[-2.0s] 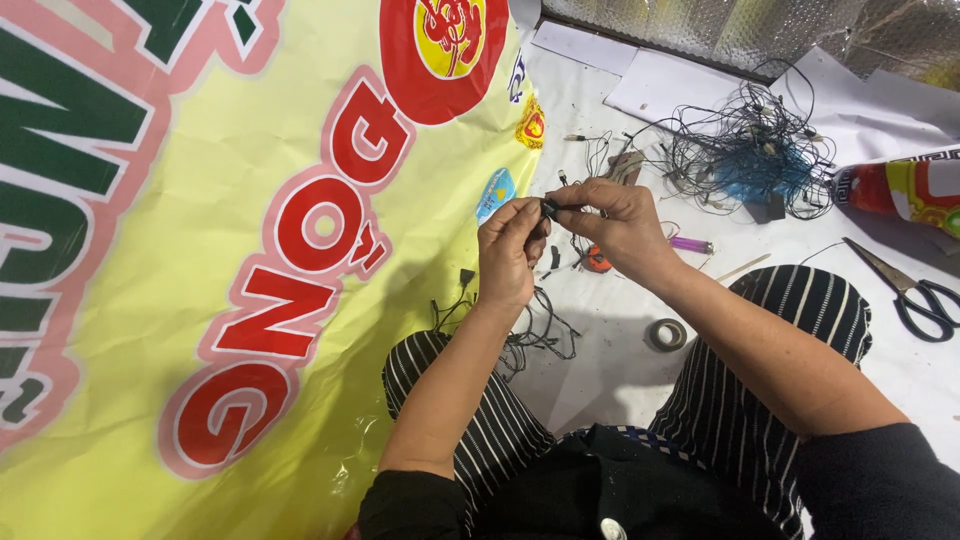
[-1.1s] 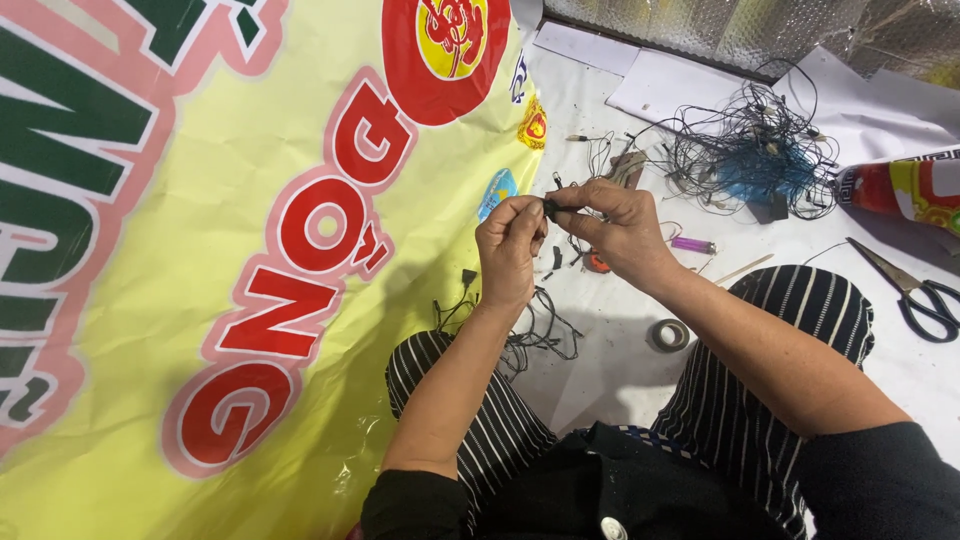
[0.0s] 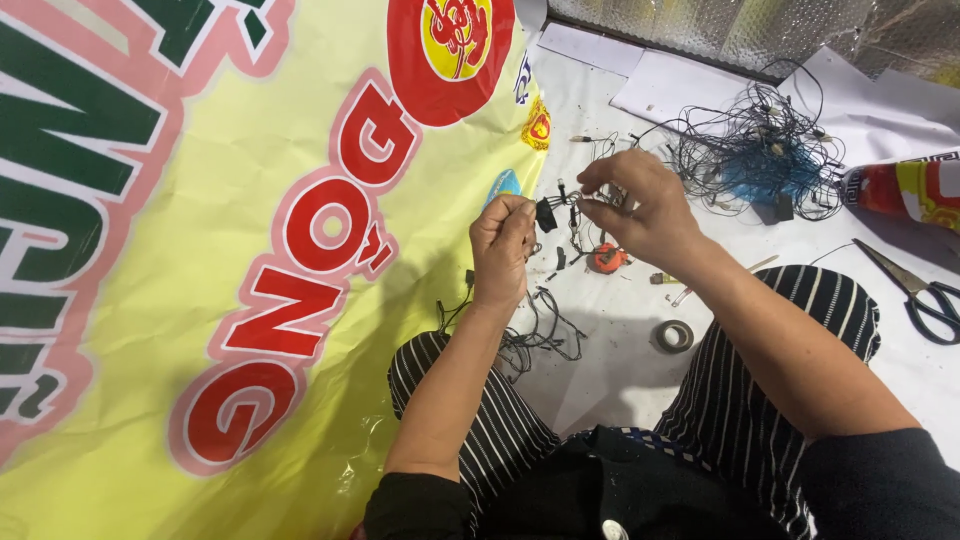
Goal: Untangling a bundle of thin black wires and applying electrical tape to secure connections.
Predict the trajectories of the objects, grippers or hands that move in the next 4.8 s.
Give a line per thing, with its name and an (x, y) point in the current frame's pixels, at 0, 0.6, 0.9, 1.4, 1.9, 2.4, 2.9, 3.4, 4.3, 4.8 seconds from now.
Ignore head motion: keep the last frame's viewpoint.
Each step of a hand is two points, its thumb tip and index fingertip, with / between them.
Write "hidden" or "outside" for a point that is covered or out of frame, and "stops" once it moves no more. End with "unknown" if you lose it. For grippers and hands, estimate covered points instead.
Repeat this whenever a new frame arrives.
black string-light wire: (552, 201) (556, 217) (559, 222) (552, 213) (555, 214) (552, 214) (569, 216) (566, 229) (568, 241) (570, 238)
piece of black electrical tape: (546, 216) (563, 226) (568, 230) (555, 221) (558, 220) (555, 220) (569, 229) (572, 239) stops
left hand: (530, 207)/(535, 217) (546, 216)/(549, 235) (553, 222)/(556, 239) (538, 214)/(546, 228) (545, 214)/(553, 228) (540, 211)/(548, 232) (555, 222)/(559, 239) (555, 226)/(561, 247) (571, 241)/(569, 234) (561, 239)/(563, 235)
right hand: (579, 207)/(577, 184) (569, 216)/(565, 211) (573, 222)/(571, 221) (579, 221)/(574, 219) (569, 234)/(571, 237) (566, 232)/(570, 235) (592, 212)/(593, 204) (574, 226)/(569, 225) (580, 232)/(591, 233) (579, 231)/(577, 221)

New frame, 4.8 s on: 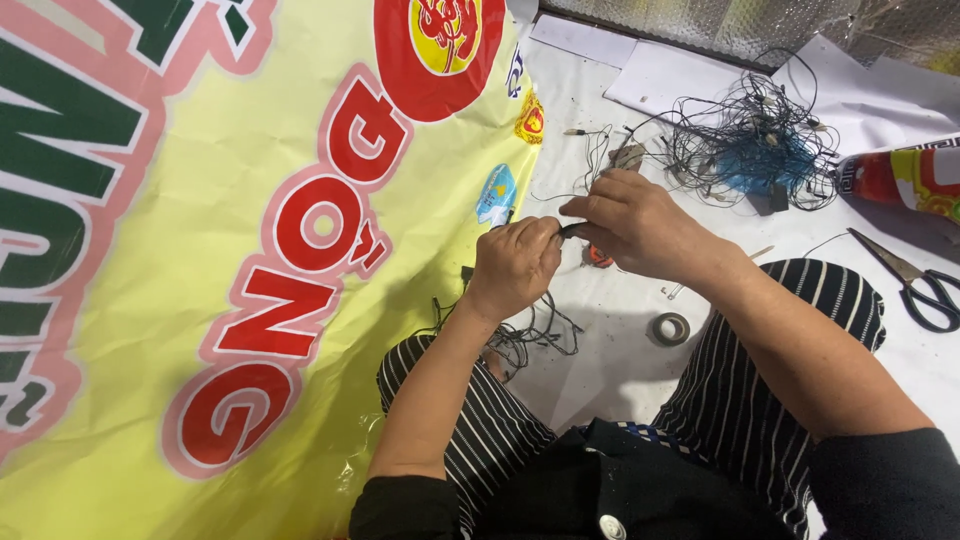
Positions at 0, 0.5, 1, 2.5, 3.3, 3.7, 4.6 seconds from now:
right hand: (573, 224)/(571, 215) (574, 226)/(581, 230) (578, 227)/(577, 221) (559, 238)/(560, 236) (571, 242)/(561, 242) (582, 243)/(565, 247) (608, 239)/(603, 234)

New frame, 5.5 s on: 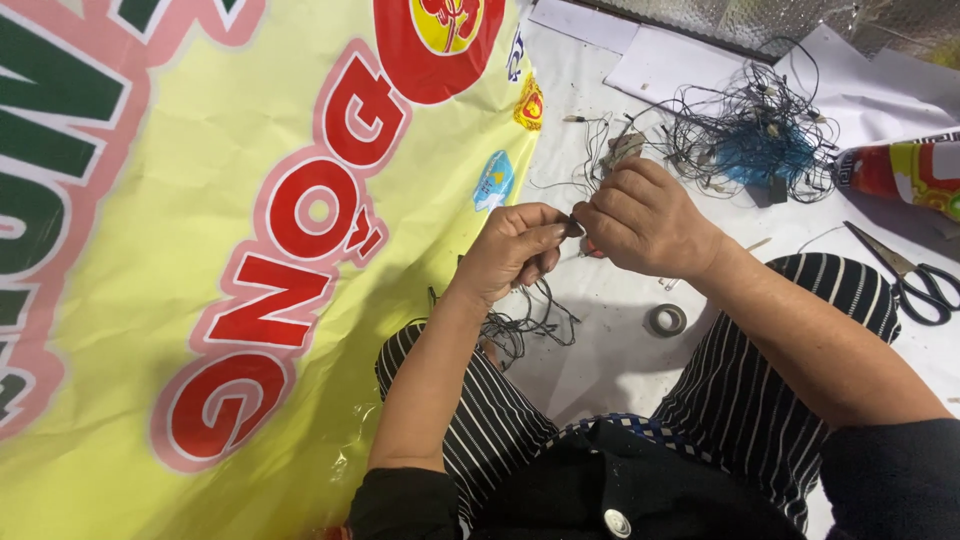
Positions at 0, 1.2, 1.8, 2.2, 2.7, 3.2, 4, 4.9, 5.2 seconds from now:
black string-light wire: (573, 225) (579, 216) (568, 223) (573, 208) (580, 211) (574, 151) (576, 137) (525, 80) (505, 73)
piece of black electrical tape: (573, 226) (580, 216) (568, 223) (573, 208) (580, 211) (562, 160) hidden hidden hidden
left hand: (560, 231)/(565, 232) (567, 227)/(579, 216) (551, 218)/(562, 220) (560, 216)/(564, 215) (573, 222)/(580, 222) (543, 193)/(560, 166) (507, 168)/(542, 152) (497, 104)/(522, 101) (442, 96)/(464, 81)
right hand: (574, 215)/(586, 215) (587, 225)/(583, 210) (573, 233)/(579, 224) (589, 216)/(603, 220) (585, 206)/(582, 198) (631, 135)/(631, 140) (626, 129)/(624, 130) (612, 159)/(583, 110) (554, 174)/(548, 131)

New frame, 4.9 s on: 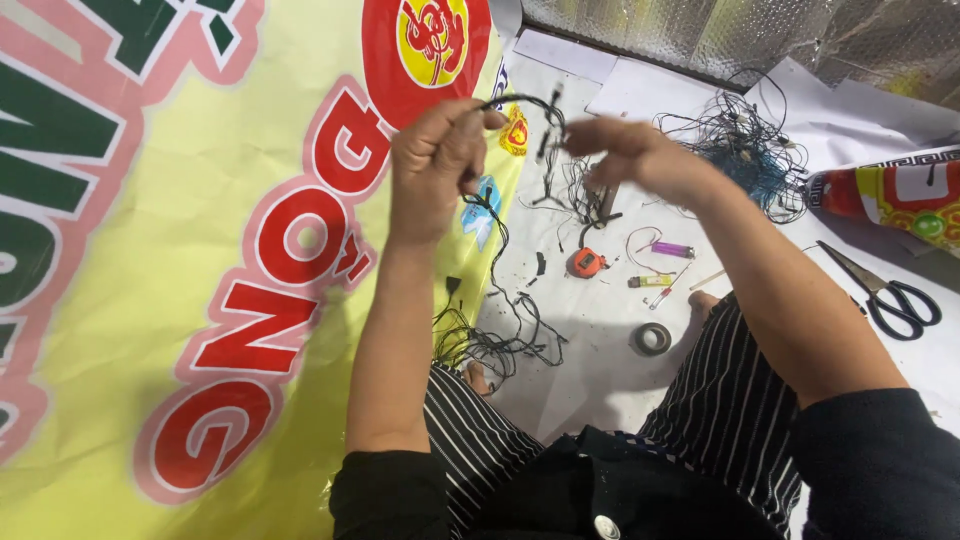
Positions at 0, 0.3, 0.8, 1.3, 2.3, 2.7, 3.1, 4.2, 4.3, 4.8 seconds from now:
black string-light wire: (502, 100) (484, 94) (493, 140) (537, 179) (542, 184) (540, 186) (534, 181) (532, 170) (525, 178) (535, 163)
left hand: (477, 123)/(501, 121) (425, 117)/(445, 102) (411, 179)/(422, 176) (482, 182)/(500, 169) (533, 194)/(545, 186) (522, 185)/(543, 191) (522, 184)/(530, 196) (517, 172)/(531, 155) (498, 165)/(513, 143) (514, 179)/(531, 185)
right hand: (588, 174)/(559, 128) (534, 188)/(527, 148) (613, 125)/(610, 115) (578, 166)/(576, 162) (558, 189)/(551, 177) (557, 183)/(550, 178) (549, 180)/(539, 171) (555, 161)/(551, 159) (558, 160)/(553, 157) (565, 153)/(563, 152)

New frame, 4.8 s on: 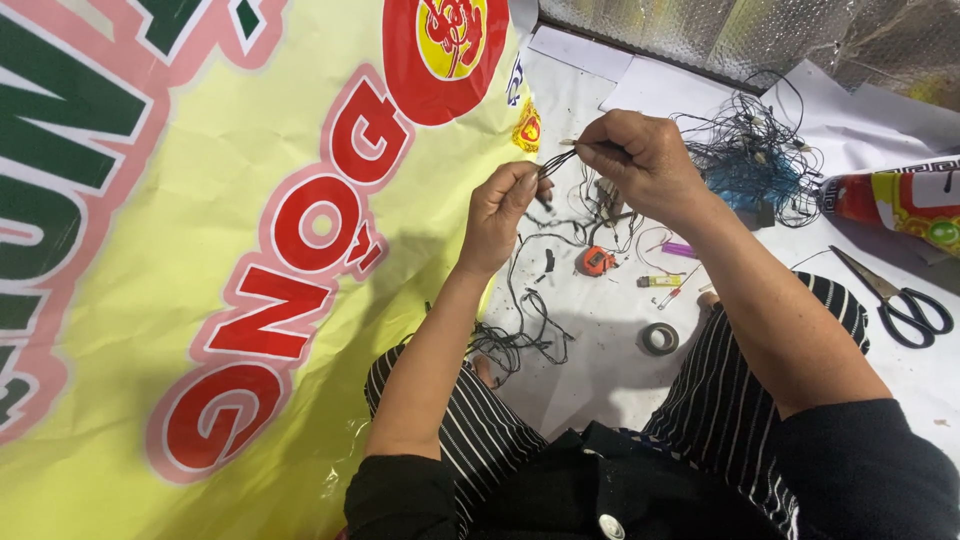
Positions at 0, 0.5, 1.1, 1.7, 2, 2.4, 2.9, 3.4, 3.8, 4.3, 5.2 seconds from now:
black string-light wire: (555, 162) (552, 176) (545, 185) (529, 190) (538, 194) (526, 180) (476, 156) (473, 157) (490, 173) (513, 178) (520, 176)
left hand: (534, 178)/(550, 184) (533, 177)/(552, 189) (533, 187)/(539, 196) (498, 177)/(514, 165) (527, 195)/(539, 200) (511, 187)/(518, 193) (445, 173)/(451, 187) (410, 177)/(419, 188) (429, 188)/(434, 197) (453, 205)/(460, 206) (468, 193)/(474, 200)
right hand: (586, 153)/(584, 152) (576, 168)/(570, 165) (567, 182)/(560, 173) (564, 179)/(558, 173) (553, 188)/(545, 185) (540, 187)/(530, 166) (553, 192)/(541, 154) (563, 160)/(555, 172) (577, 152)/(578, 163) (603, 138)/(601, 148) (598, 164)/(601, 179)

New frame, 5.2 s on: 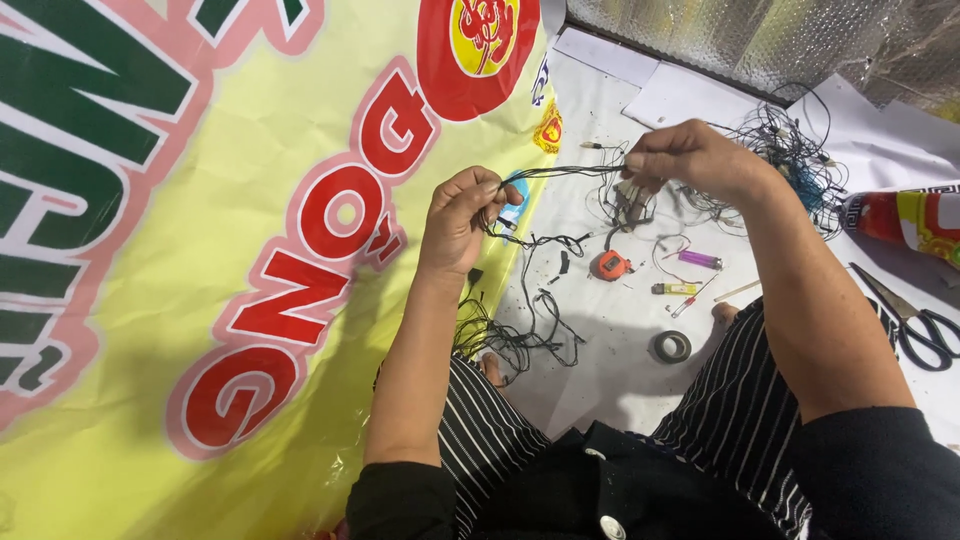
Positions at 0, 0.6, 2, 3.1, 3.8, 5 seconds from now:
black string-light wire: (547, 171) (564, 192) (510, 184) (484, 180) (514, 177) (515, 238)
left hand: (495, 185)/(500, 192) (545, 195)/(551, 203) (448, 166)/(456, 167) (337, 223)/(343, 224) (332, 247)/(341, 248) (404, 224)/(415, 224)
right hand: (626, 162)/(628, 179) (588, 185)/(579, 187) (627, 148)/(624, 109) (615, 178)/(615, 175) (674, 137)/(667, 124) (679, 283)/(689, 273)

